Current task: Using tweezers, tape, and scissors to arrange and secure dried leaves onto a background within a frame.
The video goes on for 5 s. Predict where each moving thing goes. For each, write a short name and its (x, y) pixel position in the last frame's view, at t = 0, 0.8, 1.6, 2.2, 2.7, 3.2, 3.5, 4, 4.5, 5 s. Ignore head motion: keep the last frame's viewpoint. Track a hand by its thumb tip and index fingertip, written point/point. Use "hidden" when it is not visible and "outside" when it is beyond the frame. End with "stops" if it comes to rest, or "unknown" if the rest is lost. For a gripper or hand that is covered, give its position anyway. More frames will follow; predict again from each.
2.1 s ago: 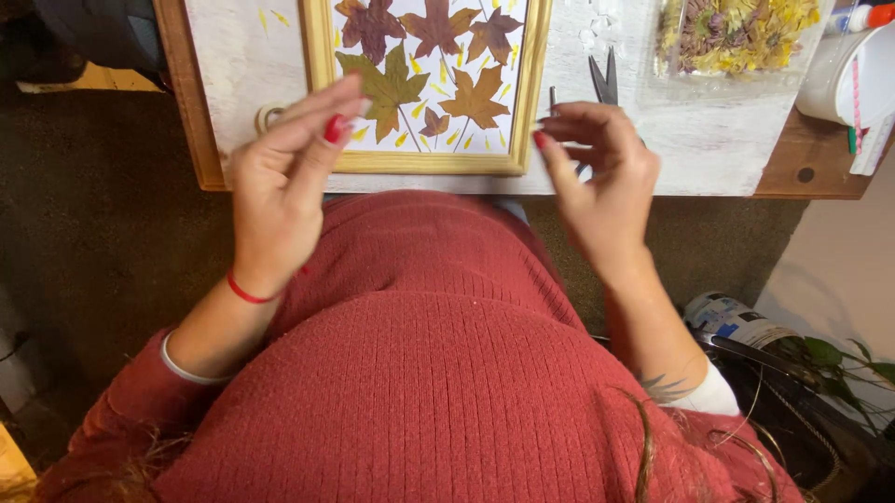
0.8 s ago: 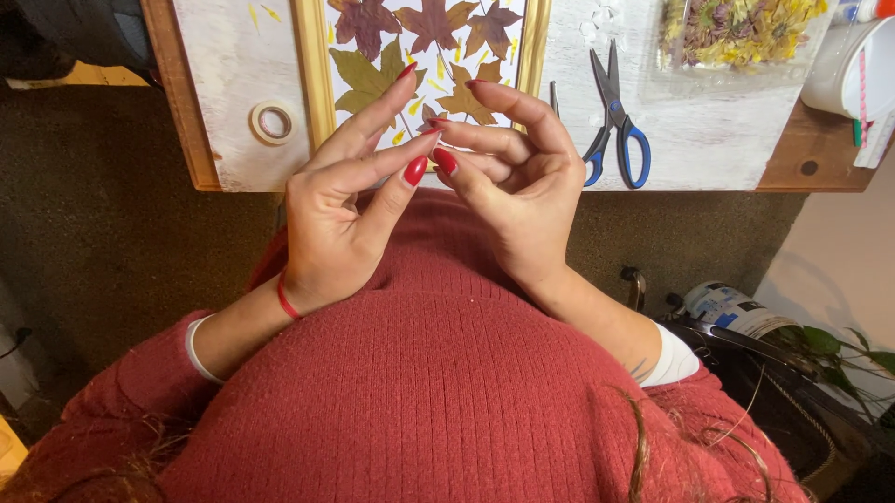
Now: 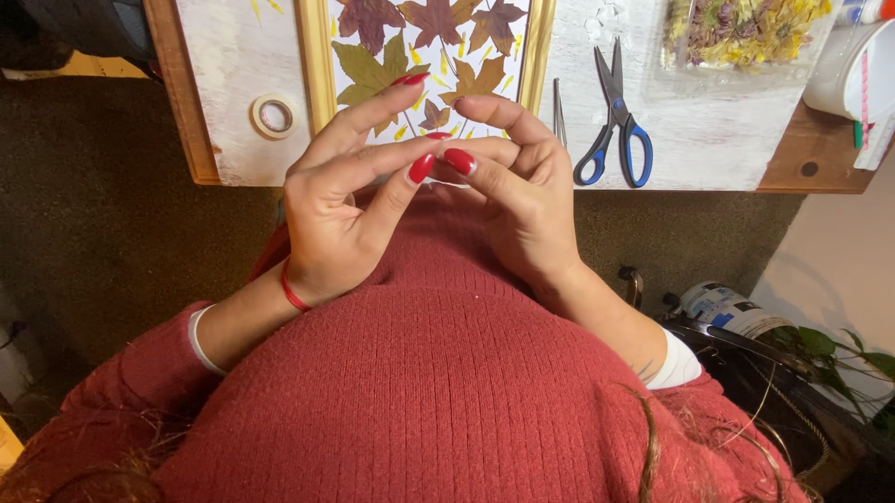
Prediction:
small piece of double-sided tape: (439, 151) (434, 144) (443, 145) (443, 146) (441, 143) (436, 147) (438, 150) (440, 106) (401, 80) hidden
left hand: (421, 165)/(436, 136) (414, 158)/(431, 137) (426, 164)/(440, 141) (418, 162)/(438, 140) (419, 161)/(440, 138) (417, 159)/(434, 130) (424, 164)/(439, 137) (419, 148)/(438, 126) (358, 125)/(388, 98) (349, 113)/(366, 80)
right hand: (467, 154)/(473, 102) (457, 163)/(464, 89) (462, 156)/(487, 86) (466, 160)/(491, 113) (465, 156)/(495, 122) (463, 158)/(490, 120) (464, 160)/(490, 118) (477, 151)/(504, 125) outside outside

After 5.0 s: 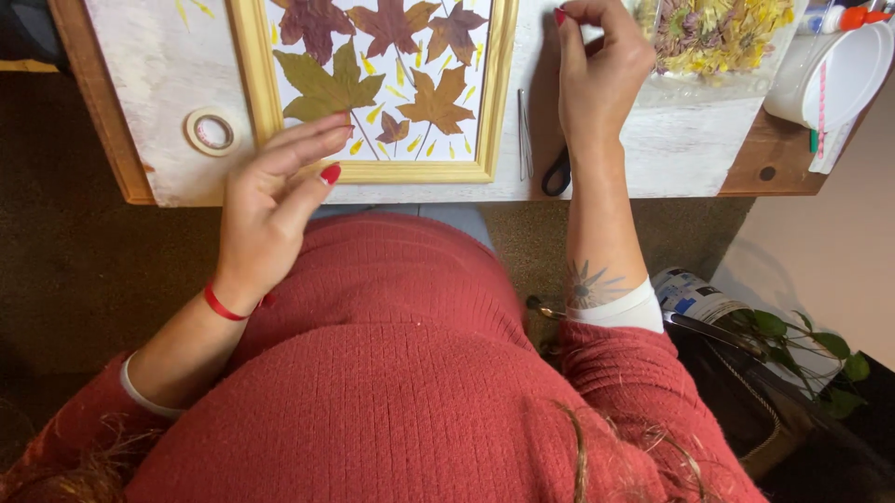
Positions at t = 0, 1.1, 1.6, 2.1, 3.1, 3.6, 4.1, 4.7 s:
metal tweezers: (524, 133) (521, 129) (481, 112) (476, 116) (620, 95) (497, 116) (484, 125) (482, 119)
left hand: (326, 170)/(343, 134) (404, 241)/(425, 194) (410, 240)/(433, 191) (411, 235)/(433, 193) (406, 223)/(408, 168) (334, 155)/(402, 141) (339, 160)/(407, 141) (349, 160)/(404, 139)
right hand: (567, 15)/(574, 8) (516, 146)/(532, 125) (473, 132)/(489, 115) (466, 133)/(479, 119) (600, 100)/(619, 92) (477, 137)/(498, 116) (465, 140)/(475, 124) (462, 133)/(470, 122)

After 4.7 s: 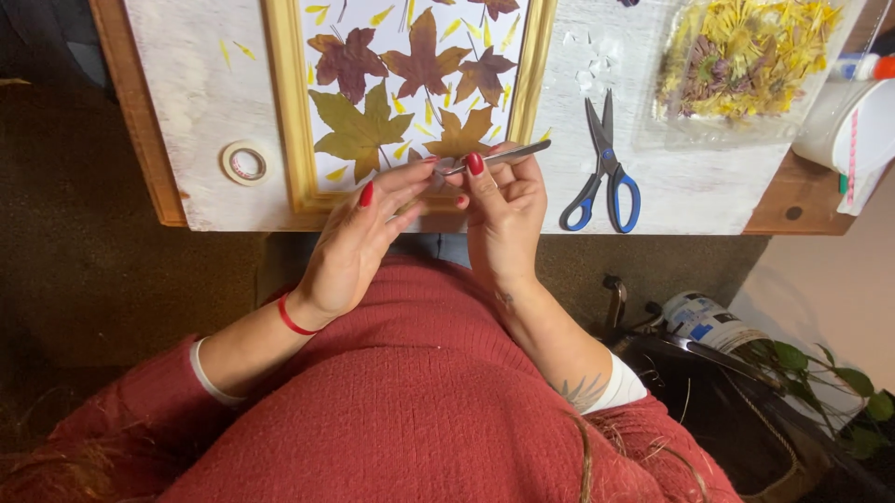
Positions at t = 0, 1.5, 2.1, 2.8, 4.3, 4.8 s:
metal tweezers: (496, 158) (498, 174) (493, 186) (462, 181) (385, 153) (386, 153)
left hand: (368, 193)/(420, 169) (347, 187)/(425, 189) (348, 194)/(419, 186) (342, 188)/(401, 168) (419, 249)/(409, 193) (422, 249)/(409, 189)
right hand: (476, 163)/(485, 152) (470, 183)/(483, 172) (471, 188)/(481, 174) (469, 175)/(475, 163) (411, 166)/(392, 143) (412, 164)/(393, 143)

